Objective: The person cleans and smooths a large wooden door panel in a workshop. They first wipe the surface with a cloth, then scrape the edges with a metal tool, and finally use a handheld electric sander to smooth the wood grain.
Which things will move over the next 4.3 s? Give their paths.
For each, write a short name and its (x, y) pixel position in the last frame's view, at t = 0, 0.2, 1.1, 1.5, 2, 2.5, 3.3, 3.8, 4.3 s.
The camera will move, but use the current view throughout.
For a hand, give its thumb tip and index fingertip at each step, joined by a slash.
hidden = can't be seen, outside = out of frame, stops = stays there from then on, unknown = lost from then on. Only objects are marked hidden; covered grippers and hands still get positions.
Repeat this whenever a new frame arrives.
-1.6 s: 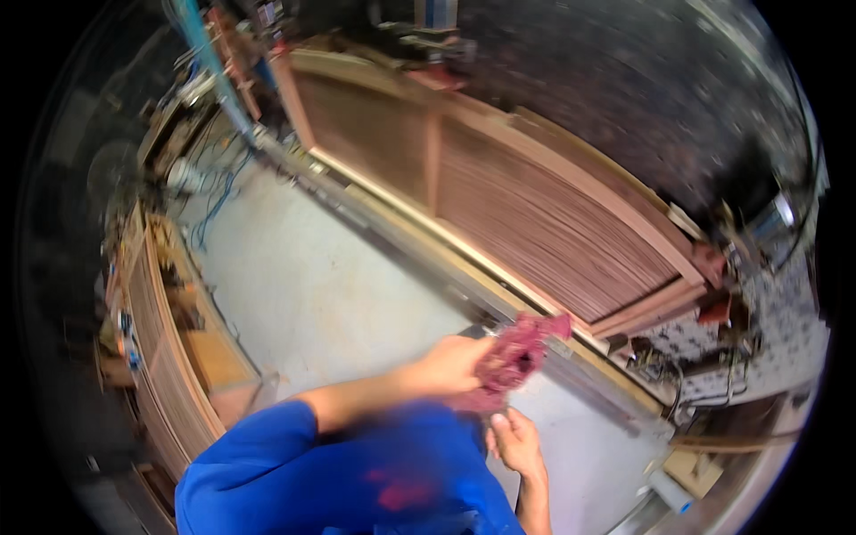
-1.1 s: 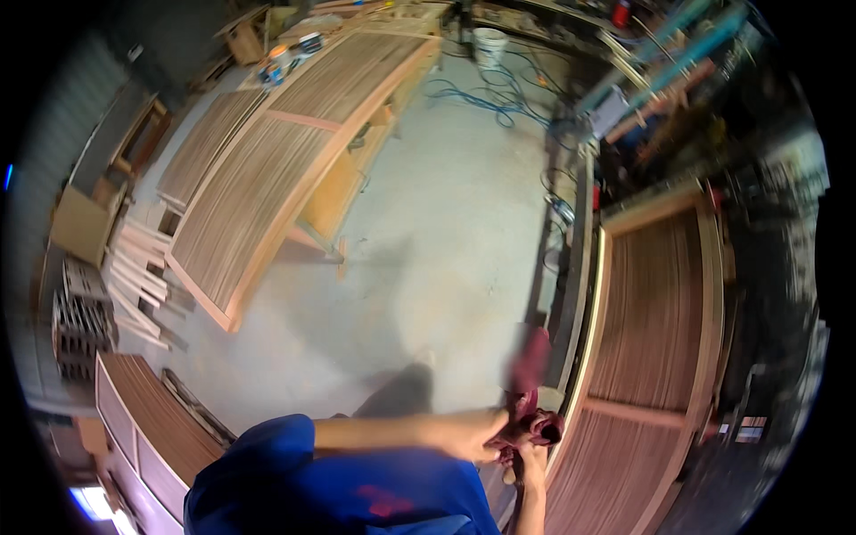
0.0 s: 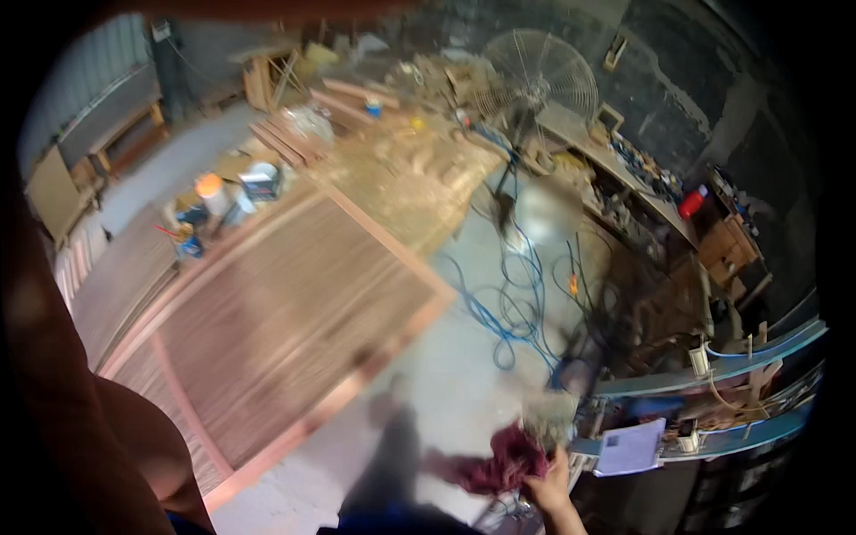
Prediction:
maroon cloth rag: (502, 463) (514, 282) (403, 119) (392, 130) stops
metal scraper with wooden handle: (550, 428) (555, 252) (391, 107) (382, 126) (387, 118) stops
round pneumatic sander with blue hose: (465, 119) (465, 119) (465, 119) (465, 119) (450, 107) (478, 163) (319, 179) (315, 176) (311, 173)
left hand: (348, 354)/(329, 264) (352, 122)/(327, 57) (435, 217)/(420, 211) (387, 174)/(373, 183) (398, 175)/(380, 170) (355, 255)/(336, 244) (301, 253)/(277, 248) stops
right hand: (506, 466)/(527, 428) (525, 296)/(540, 265) (410, 117)/(405, 104) (401, 132)/(393, 118) (453, 108)/(453, 97) (476, 154)/(469, 168) (320, 180)/(312, 169) (317, 178)/(307, 168) (314, 176)/(305, 166)

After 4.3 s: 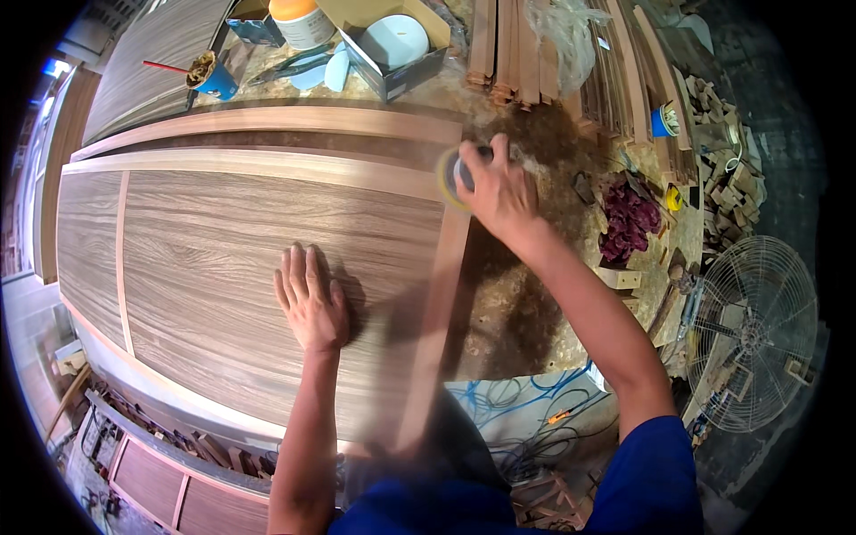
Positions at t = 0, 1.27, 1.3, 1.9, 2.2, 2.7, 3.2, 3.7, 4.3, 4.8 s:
round pneumatic sander with blue hose: (463, 175) (467, 208) (465, 200) (456, 196) (475, 188) (441, 398) (431, 449) (413, 461) (475, 450) (404, 463)
left hand: (334, 283)/(309, 248) (334, 282)/(309, 248) (333, 281)/(308, 247) (334, 279)/(306, 248) (334, 278)/(307, 248) (333, 265)/(306, 235) (312, 421)/(298, 398) (316, 469)/(302, 451) (408, 439)/(409, 439) (336, 454)/(343, 465)
right hand: (462, 184)/(465, 157) (467, 207)/(464, 179) (466, 202)/(464, 174) (453, 224)/(449, 186) (468, 212)/(467, 180) (441, 412)/(432, 393) (431, 455)/(432, 443) (418, 473)/(410, 462) (476, 450)/(480, 437) (409, 472)/(405, 463)

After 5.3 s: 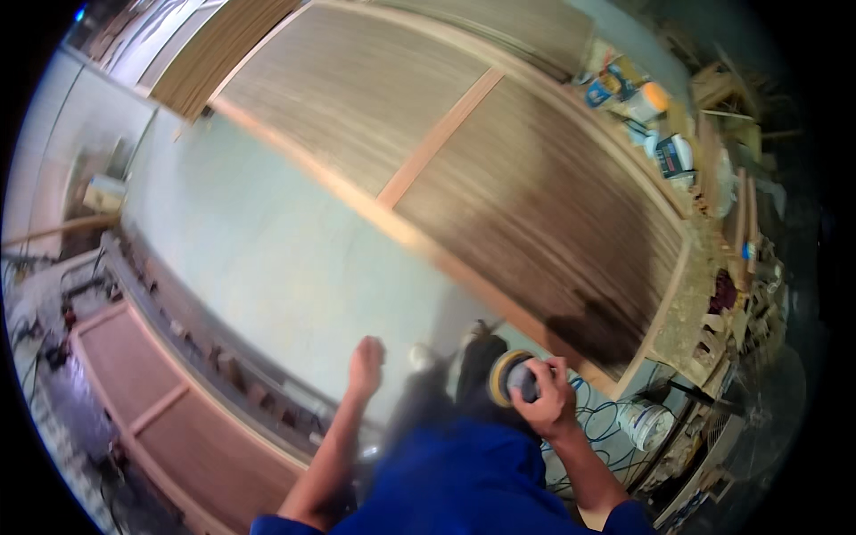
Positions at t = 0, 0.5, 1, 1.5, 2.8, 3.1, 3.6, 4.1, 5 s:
round pneumatic sander with blue hose: (518, 380) (395, 215) (381, 52) (316, 4) (218, 42) (250, 14) (305, 9) (294, 12) (286, 15)
left hand: (377, 339)/(381, 352) (318, 195)/(321, 197) (276, 71)/(272, 57) (297, 33)/(299, 20) (245, 47)/(250, 48) outside outside (337, 4)/(339, 9) (333, 5)/(333, 10)
right hand: (519, 392)/(532, 365) (392, 228)/(409, 202) (380, 61)/(391, 38) (316, 6)/outside (216, 45)/(231, 38) (244, 18)/(257, 13) (294, 10)/(306, 5) (288, 9)/(299, 9) (281, 14)/(293, 12)

